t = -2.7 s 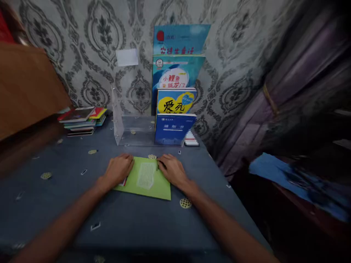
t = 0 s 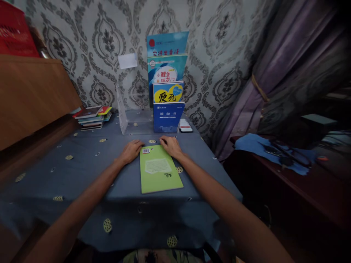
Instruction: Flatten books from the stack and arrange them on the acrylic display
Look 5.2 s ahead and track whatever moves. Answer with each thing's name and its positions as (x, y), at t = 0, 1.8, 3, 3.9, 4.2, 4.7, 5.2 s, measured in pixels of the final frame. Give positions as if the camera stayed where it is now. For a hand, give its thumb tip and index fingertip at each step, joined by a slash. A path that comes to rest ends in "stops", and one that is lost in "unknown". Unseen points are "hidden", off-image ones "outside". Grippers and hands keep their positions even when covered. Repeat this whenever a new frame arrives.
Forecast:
green paperback with a girl on the cover: (159, 167) (160, 142) (149, 159) (144, 153) (143, 154) (145, 156) (155, 157)
left hand: (141, 146)/(145, 146) (152, 129)/(151, 131) (168, 155)/(165, 148) (163, 150)/(160, 154) (164, 152)/(161, 153) (152, 143)/(149, 143) (151, 143)/(148, 143)
right hand: (161, 140)/(158, 140) (174, 121)/(163, 124) (170, 136)/(168, 137) (168, 136)/(164, 139) (165, 140)/(162, 145) (165, 140)/(165, 147) (163, 140)/(160, 142)

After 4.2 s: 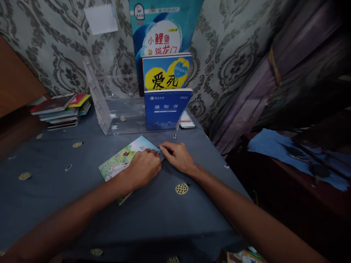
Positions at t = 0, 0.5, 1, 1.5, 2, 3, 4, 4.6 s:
green paperback with a girl on the cover: (131, 167) (135, 167) (148, 168) (148, 167) (148, 166) (147, 168) (144, 170) (148, 169)
left hand: (159, 163)/(156, 162) (143, 148)/(140, 148) (142, 148)/(139, 147) (158, 171)/(155, 165) (162, 193)/(161, 185) (156, 211)/(172, 192) (135, 193)/(140, 183) (130, 147)/(130, 148)
right hand: (161, 147)/(158, 152) (161, 147)/(162, 155) (159, 145)/(154, 147) (159, 148)/(154, 148) (158, 151)/(155, 152) (159, 152)/(155, 152) (150, 183)/(143, 167) (150, 154)/(149, 143)

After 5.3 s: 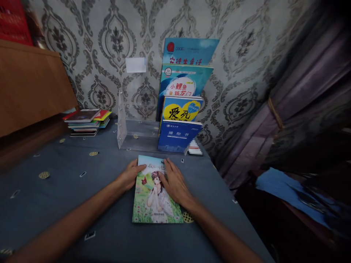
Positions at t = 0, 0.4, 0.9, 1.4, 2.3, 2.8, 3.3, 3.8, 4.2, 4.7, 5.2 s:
green paperback with a girl on the cover: (156, 187) (153, 177) (152, 164) (153, 161) (170, 152) (186, 143) (180, 137) (180, 140) (179, 137) stops
left hand: (148, 166)/(147, 160) (141, 155)/(143, 154) (138, 147)/(139, 141) (149, 162)/(146, 154) (158, 158)/(154, 148) (171, 142)/(168, 134) (165, 139)/(166, 132) (164, 138)/(164, 136) (162, 138)/(159, 137) stops
right hand: (159, 172)/(163, 159) (162, 166)/(166, 155) (168, 165)/(160, 164) (168, 166)/(162, 164) (180, 157)/(176, 157) (197, 147)/(193, 142) (191, 141)/(190, 142) (192, 142)/(189, 144) (191, 143)/(188, 138) (191, 140)/(188, 135) (189, 139)/(187, 135)

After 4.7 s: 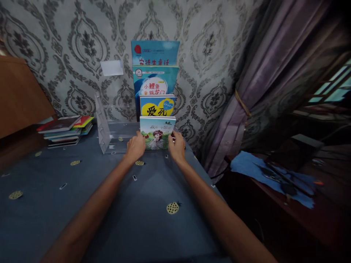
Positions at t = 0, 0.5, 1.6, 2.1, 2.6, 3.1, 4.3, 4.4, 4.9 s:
left hand: (143, 138)/(140, 137) (142, 138)/(141, 137) (139, 136)/(142, 132) (140, 135)/(142, 133) (141, 137)/(142, 136) (144, 137)/(142, 134) (66, 131)/(62, 125) (66, 132)/(62, 125) (63, 130)/(67, 129)
right hand: (170, 136)/(167, 131) (169, 135)/(167, 132) (169, 133)/(169, 124) (170, 133)/(168, 124) (170, 133)/(167, 127) (171, 134)/(167, 131) (151, 163)/(149, 164) stops

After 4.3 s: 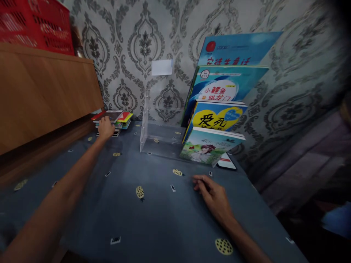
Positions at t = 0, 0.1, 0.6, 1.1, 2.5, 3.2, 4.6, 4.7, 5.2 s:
dark paperback with blue front and brown back: (109, 116) (109, 116) (111, 116) (112, 125) (117, 148) (117, 149) (140, 195) (149, 196) (182, 221)
left hand: (114, 125)/(111, 118) (113, 125)/(110, 118) (111, 123)/(113, 122) (117, 137)/(116, 128) (125, 148)/(125, 149) (123, 139)/(122, 137) (137, 168)/(130, 166) (140, 170)/(133, 168) (172, 181)/(168, 175)

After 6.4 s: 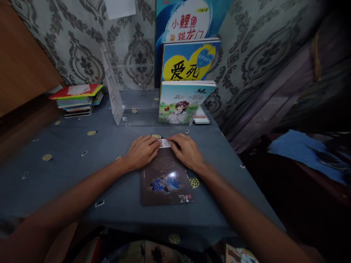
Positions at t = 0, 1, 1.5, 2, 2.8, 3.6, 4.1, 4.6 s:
dark paperback with blue front and brown back: (164, 172) (164, 171) (163, 171) (163, 170) (162, 176) (173, 199) (164, 143) (161, 161)
left hand: (159, 148)/(160, 145) (157, 146)/(155, 145) (157, 147)/(155, 146) (163, 177)/(165, 160) (168, 234)/(184, 208) (170, 255)/(210, 243) (167, 118)/(182, 109) (151, 126)/(153, 125)
right hand: (170, 142)/(164, 141) (173, 141)/(167, 141) (172, 142)/(166, 141) (170, 143)/(166, 142) (169, 148)/(165, 148) (185, 166)/(174, 162) (179, 162)/(181, 169) (175, 161)/(184, 173)

